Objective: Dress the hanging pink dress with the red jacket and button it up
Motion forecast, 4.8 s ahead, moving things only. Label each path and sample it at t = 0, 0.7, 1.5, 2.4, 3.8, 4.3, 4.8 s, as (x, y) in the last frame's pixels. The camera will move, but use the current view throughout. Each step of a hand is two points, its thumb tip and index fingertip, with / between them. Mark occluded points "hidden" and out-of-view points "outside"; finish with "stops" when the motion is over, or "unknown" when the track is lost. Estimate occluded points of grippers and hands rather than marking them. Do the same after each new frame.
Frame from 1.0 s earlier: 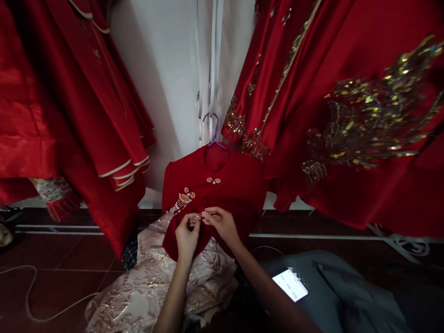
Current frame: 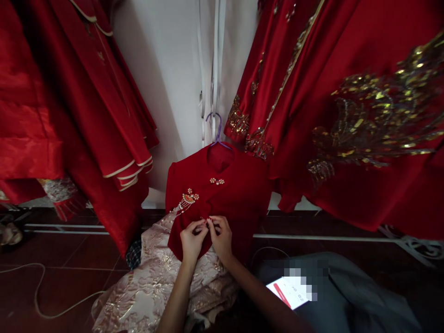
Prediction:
red jacket: (217, 201) (217, 201) (217, 201) (218, 202) (221, 199) (229, 204) (180, 207)
left hand: (207, 228)/(206, 221) (206, 228)/(203, 222) (205, 226)/(203, 223) (196, 199)/(195, 196) (219, 179)/(221, 181) (179, 173)/(177, 155) (171, 174)/(171, 179)
right hand: (212, 223)/(210, 220) (218, 222)/(216, 220) (211, 229)/(211, 220) (214, 230)/(213, 224) (215, 220)/(217, 221) (227, 164)/(243, 159) (254, 178)/(260, 176)

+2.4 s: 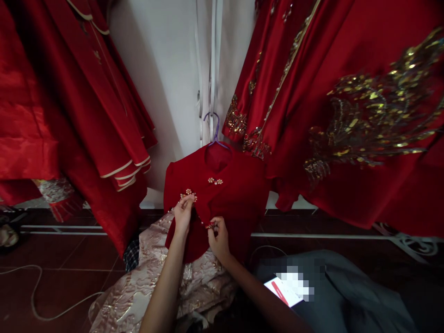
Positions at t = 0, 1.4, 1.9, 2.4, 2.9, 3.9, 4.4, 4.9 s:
red jacket: (215, 202) (219, 198) (226, 203) (178, 206) (169, 219) stops
pink brocade dress: (176, 277) (176, 277) (176, 277) (176, 277) (206, 245) (204, 253) (205, 250) (206, 254)
left hand: (194, 198)/(193, 196) (216, 179)/(219, 181) (177, 172)/(175, 154) (169, 174)/(169, 179) (180, 170)/(177, 168) (218, 186)/(220, 187) (217, 190)/(219, 191) (226, 192)/(227, 194)
right hand: (212, 230)/(211, 223) (213, 219)/(215, 221) (224, 164)/(240, 159) (252, 177)/(258, 175) (256, 166)/(252, 167) (271, 170)/(268, 168) (289, 172)/(287, 170) (265, 159)/(261, 159)

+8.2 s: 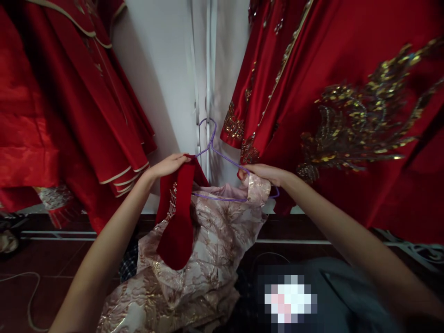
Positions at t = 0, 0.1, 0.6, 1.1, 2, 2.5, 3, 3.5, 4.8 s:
red jacket: (179, 209) (179, 209) (181, 206) (175, 210) (187, 194) (192, 200) (195, 201) (203, 198) (204, 199)
pink brocade dress: (205, 261) (204, 261) (203, 261) (188, 275) stops
left hand: (189, 158)/(190, 166) (189, 159)/(191, 165) (187, 161)/(191, 162) (189, 161)/(193, 162) (192, 164)/(191, 170) (197, 173)/(196, 174) (190, 186)/(189, 185) (210, 197)/(204, 190) (210, 198)/(211, 198)
right hand: (237, 167)/(241, 178) (228, 171)/(231, 179) (213, 187)/(212, 187) (211, 187)/(209, 189) (275, 162)/(269, 155) (239, 169)/(247, 174) (224, 191)/(228, 186) (214, 193)/(216, 188) (215, 195)/(213, 186)

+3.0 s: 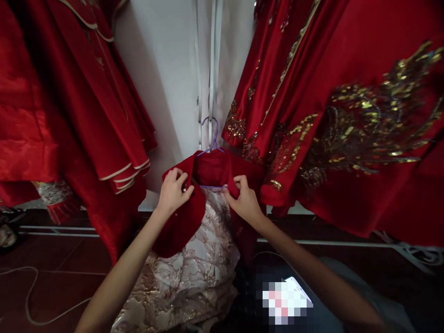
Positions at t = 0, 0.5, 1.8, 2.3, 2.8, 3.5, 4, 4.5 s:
red jacket: (200, 199) (209, 196) (211, 197) stops
left hand: (191, 184)/(190, 183) (211, 196)/(206, 188) (212, 197)/(213, 197) (210, 196)/(213, 196) (196, 214)/(204, 207) (206, 215)/(210, 212) (192, 208)/(192, 201) (191, 206)/(191, 201)
right hand: (226, 190)/(230, 185) (216, 191)/(218, 187) (217, 194)/(215, 185) (217, 194)/(213, 181) (229, 216)/(231, 198) (203, 209)/(205, 195) (198, 206)/(196, 195) (197, 204)/(195, 194)

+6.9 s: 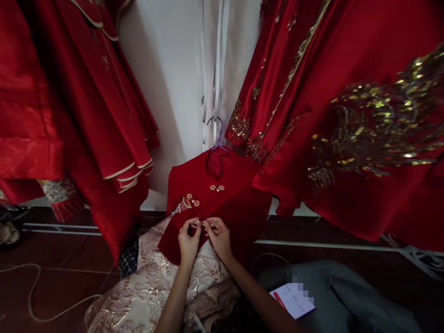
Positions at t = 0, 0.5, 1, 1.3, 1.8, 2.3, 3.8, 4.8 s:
left hand: (200, 226)/(198, 221) (201, 229)/(200, 223) (200, 229)/(200, 225) (191, 227)/(192, 222) (200, 229)/(201, 223) (201, 229)/(200, 225) (192, 201)/(195, 198) (201, 195)/(203, 194)

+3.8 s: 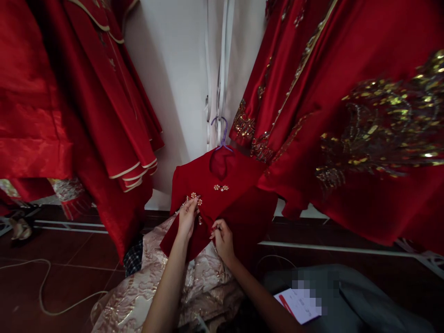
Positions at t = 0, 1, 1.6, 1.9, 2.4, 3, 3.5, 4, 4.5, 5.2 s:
red jacket: (221, 203) (222, 203) (220, 202) (222, 202) (222, 205) (222, 207) (183, 198) (169, 224) stops
pink brocade dress: (187, 280) (187, 280) (187, 280) (187, 280) (187, 280) (187, 280) (187, 280) (207, 252) (209, 251) (211, 254)
left hand: (196, 201)/(199, 198) (205, 195)/(207, 194) (198, 201)/(199, 201) (220, 193)/(220, 189) (225, 191)/(223, 189) (202, 178)/(206, 170) (169, 170)/(172, 168) unknown
right hand: (217, 231)/(214, 228) (216, 231)/(214, 228) (215, 231)/(214, 228) (215, 231)/(214, 229) (216, 231)/(216, 229) (218, 174)/(237, 168) (248, 178)/(259, 175) (265, 171)/(261, 172) (281, 176)/(281, 179) (295, 182)/(294, 181)

